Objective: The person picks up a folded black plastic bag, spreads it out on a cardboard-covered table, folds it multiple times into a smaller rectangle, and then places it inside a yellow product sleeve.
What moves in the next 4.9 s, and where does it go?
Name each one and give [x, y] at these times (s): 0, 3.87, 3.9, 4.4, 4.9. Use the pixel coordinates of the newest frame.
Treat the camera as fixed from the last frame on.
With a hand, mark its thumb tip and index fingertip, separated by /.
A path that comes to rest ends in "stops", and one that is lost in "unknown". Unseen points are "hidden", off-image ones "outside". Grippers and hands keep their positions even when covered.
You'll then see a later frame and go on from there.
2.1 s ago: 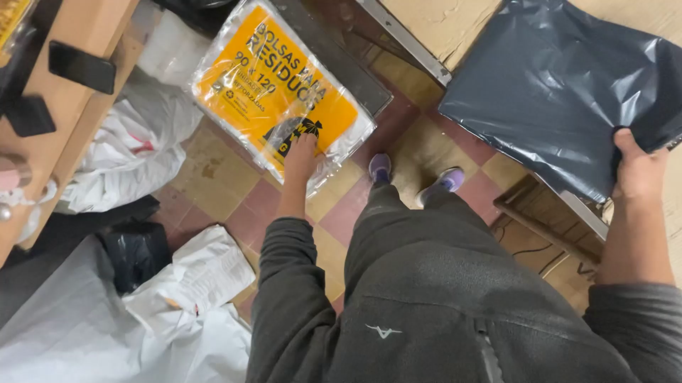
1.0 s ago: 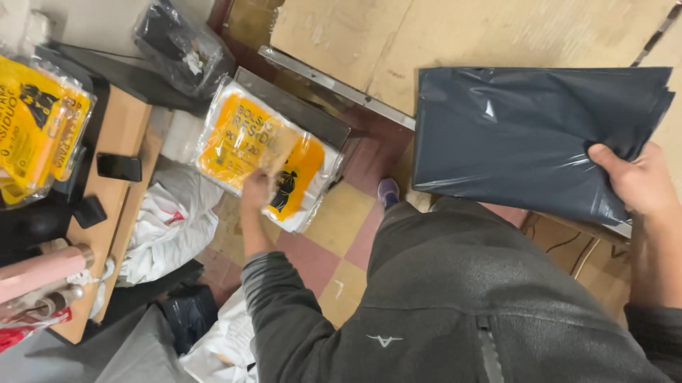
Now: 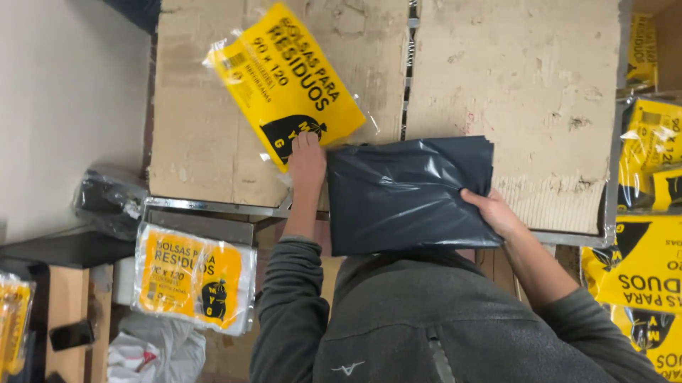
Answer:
black plastic bag: [410, 196] [297, 134] [292, 136] [301, 176] [361, 111]
yellow product sleeve: [288, 87] [355, 122] [348, 121] [316, 85] [358, 82]
left hand: [321, 149]/[314, 139] [190, 26]/[189, 28] [204, 70]/[204, 72] [260, 153]/[260, 158] [264, 101]/[270, 127]
right hand: [463, 191]/[460, 189] [359, 161]/[382, 159] [359, 161]/[382, 159] [349, 159]/[355, 161] [455, 71]/[452, 102]

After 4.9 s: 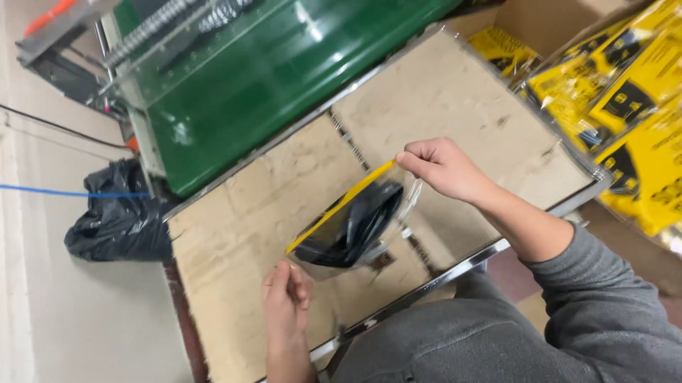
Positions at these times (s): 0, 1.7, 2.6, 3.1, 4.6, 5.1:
black plastic bag: hidden hidden hidden hidden [231, 36] [274, 87]
left hand: [280, 263]/[295, 280] [373, 256]/[350, 251] [380, 273]/[339, 253] [321, 355]/[332, 347] [277, 156]/[288, 158] [260, 162]/[272, 154]
right hand: [399, 160]/[413, 178] [564, 126]/[564, 117] [422, 211]/[423, 177] [452, 274]/[430, 255] [397, 197]/[400, 206] [433, 170]/[430, 172]

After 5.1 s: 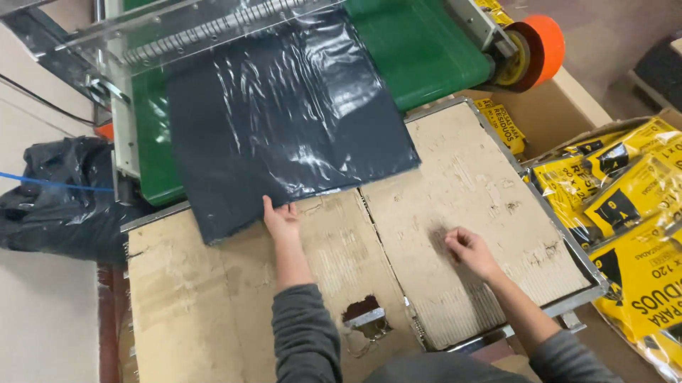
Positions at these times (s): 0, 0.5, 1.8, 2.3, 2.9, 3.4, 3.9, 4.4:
black plastic bag: [288, 117] [284, 267] [345, 275] [332, 258] [342, 265] [340, 287] [326, 305] [348, 316]
left hand: [258, 196]/[272, 188] outside/[209, 359] outside [256, 287]/[225, 275] [186, 249]/[240, 240] [198, 293]/[190, 283] outside/[205, 374] [360, 305]/[341, 278]
right hand: [447, 239]/[444, 241] [447, 241]/[452, 232] [511, 326]/[529, 314] [406, 210]/[410, 180] [435, 188]/[434, 167] [419, 192]/[407, 178] [477, 256]/[472, 248] [334, 304]/[332, 274]

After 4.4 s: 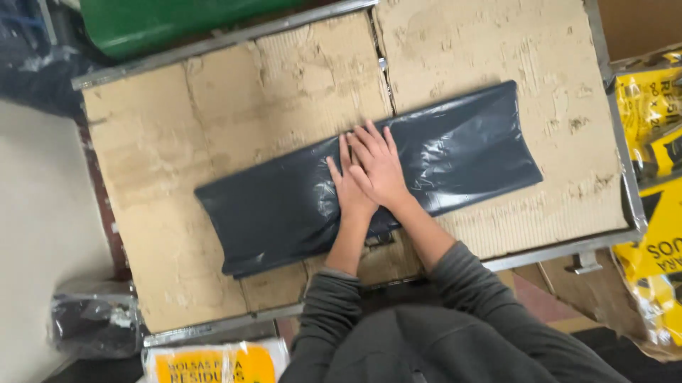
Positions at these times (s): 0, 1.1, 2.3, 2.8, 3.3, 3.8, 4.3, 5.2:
black plastic bag: [371, 179] [417, 195] [396, 150] [401, 161] [406, 173] [454, 173] [449, 200] [309, 238]
yellow product sleeve: [215, 366] [215, 366] [215, 366] outside outside [73, 330] [244, 186] [208, 151]
yellow product sleeve: hidden hidden hidden hidden hidden [125, 347] [234, 261] [234, 261]
left hand: [378, 170]/[362, 140] [375, 189]/[378, 206] [303, 325]/[297, 315] [264, 355]/[261, 357] outside [133, 299]/[106, 304] [333, 187]/[329, 181] [238, 238]/[227, 221]
right hand: [355, 165]/[356, 133] [410, 253]/[409, 257] [452, 123]/[450, 122] unknown

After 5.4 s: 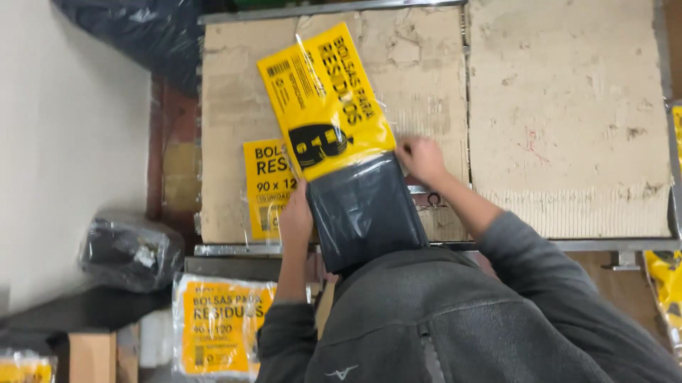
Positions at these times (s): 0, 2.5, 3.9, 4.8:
yellow product sleeve: [272, 189] [441, 136] [454, 185] [454, 185]
black plastic bag: hidden hidden [431, 27] [424, 80]
left hand: [302, 200]/[301, 180] [458, 169]/[444, 151] [349, 157]/[357, 140] [294, 180]/[283, 188]
right hand: [396, 151]/[403, 152] outside [559, 113]/[613, 90] [566, 154]/[563, 165]

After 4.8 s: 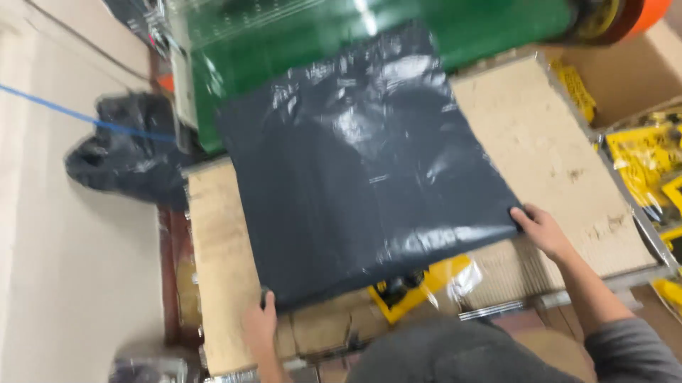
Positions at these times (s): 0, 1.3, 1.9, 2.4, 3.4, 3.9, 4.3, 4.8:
black plastic bag: [362, 170] [375, 161] [378, 178] [373, 197] [358, 187] [363, 201] [381, 209] [378, 209]
left hand: [266, 292]/[259, 301] [320, 153]/[304, 130] [262, 149]/[293, 149] [258, 190]/[232, 175] [210, 199]/[209, 192] [291, 264]/[286, 245] [364, 206]/[344, 182] [304, 290]/[297, 268]
right hand: [512, 207]/[515, 215] [455, 87]/[470, 62] [459, 101]/[462, 94] [462, 118]/[453, 106] unknown

